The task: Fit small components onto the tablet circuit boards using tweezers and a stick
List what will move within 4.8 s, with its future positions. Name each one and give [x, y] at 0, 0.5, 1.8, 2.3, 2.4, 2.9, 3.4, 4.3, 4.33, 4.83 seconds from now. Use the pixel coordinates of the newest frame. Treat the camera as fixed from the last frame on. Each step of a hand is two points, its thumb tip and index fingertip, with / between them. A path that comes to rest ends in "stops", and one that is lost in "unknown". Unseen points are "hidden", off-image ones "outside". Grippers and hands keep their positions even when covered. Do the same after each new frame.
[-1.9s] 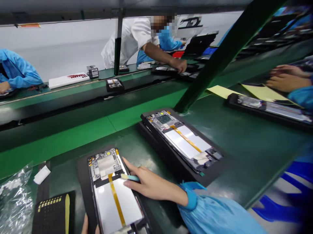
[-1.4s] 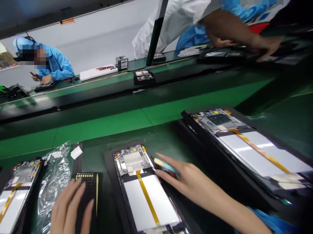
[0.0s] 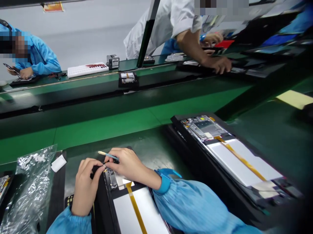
clear plastic bag of small parts: [30, 192] [30, 192] [30, 192] [22, 224] [22, 222] [26, 212] stops

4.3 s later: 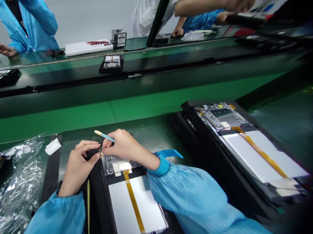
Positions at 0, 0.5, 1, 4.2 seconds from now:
blue tweezers with a yellow end: [106, 136] [106, 137] [107, 134] [95, 183]
black sheet of small adhesive pads: [70, 216] [70, 216] [70, 216] [77, 207]
left hand: [101, 151]/[101, 146] [100, 152]/[102, 146] outside [74, 200]/[74, 182]
right hand: [107, 150]/[103, 151] [107, 151]/[104, 151] [103, 141]/[105, 146] [84, 204]/[84, 195]

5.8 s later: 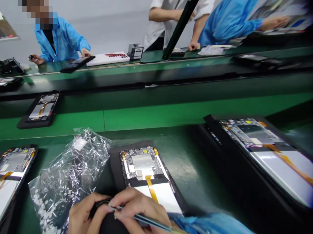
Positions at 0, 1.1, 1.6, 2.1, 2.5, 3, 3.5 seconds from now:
blue tweezers with a yellow end: hidden [170, 135] [137, 136] [136, 137] [137, 138] [138, 138] [142, 133]
black sheet of small adhesive pads: [108, 220] [116, 207] stops
clear plastic bag of small parts: [69, 179] hidden hidden [50, 174] stops

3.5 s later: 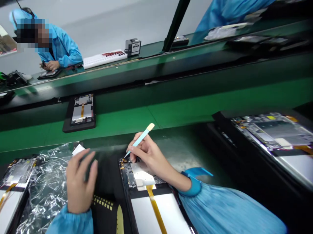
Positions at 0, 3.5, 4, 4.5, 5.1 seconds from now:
blue tweezers with a yellow end: [139, 140] hidden hidden [165, 224] [160, 147]
small white square sheet: [78, 150] hidden hidden [118, 206] [85, 165]

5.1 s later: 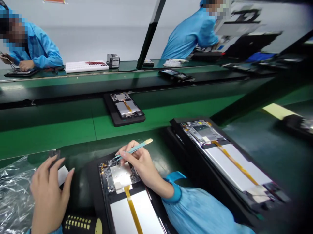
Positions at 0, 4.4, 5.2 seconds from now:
blue tweezers with a yellow end: [134, 149] hidden [121, 165]
open tablet with orange ribbon cable: [131, 204] hidden [146, 203]

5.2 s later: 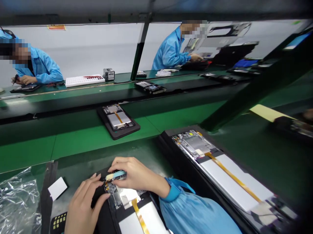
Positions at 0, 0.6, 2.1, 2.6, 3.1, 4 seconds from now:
blue tweezers with a yellow end: [116, 175] [113, 181] [111, 173] stops
left hand: [107, 192]/[103, 184] [106, 191]/[103, 185] [104, 182]/[102, 183] [104, 180]/[105, 184] [96, 178]/[98, 181] [11, 175]/[3, 181]
right hand: [114, 181]/[108, 174] [110, 183]/[105, 179] [109, 179]/[107, 175] [111, 176]/[107, 176] [110, 176]/[107, 176] [109, 173]/[107, 177]

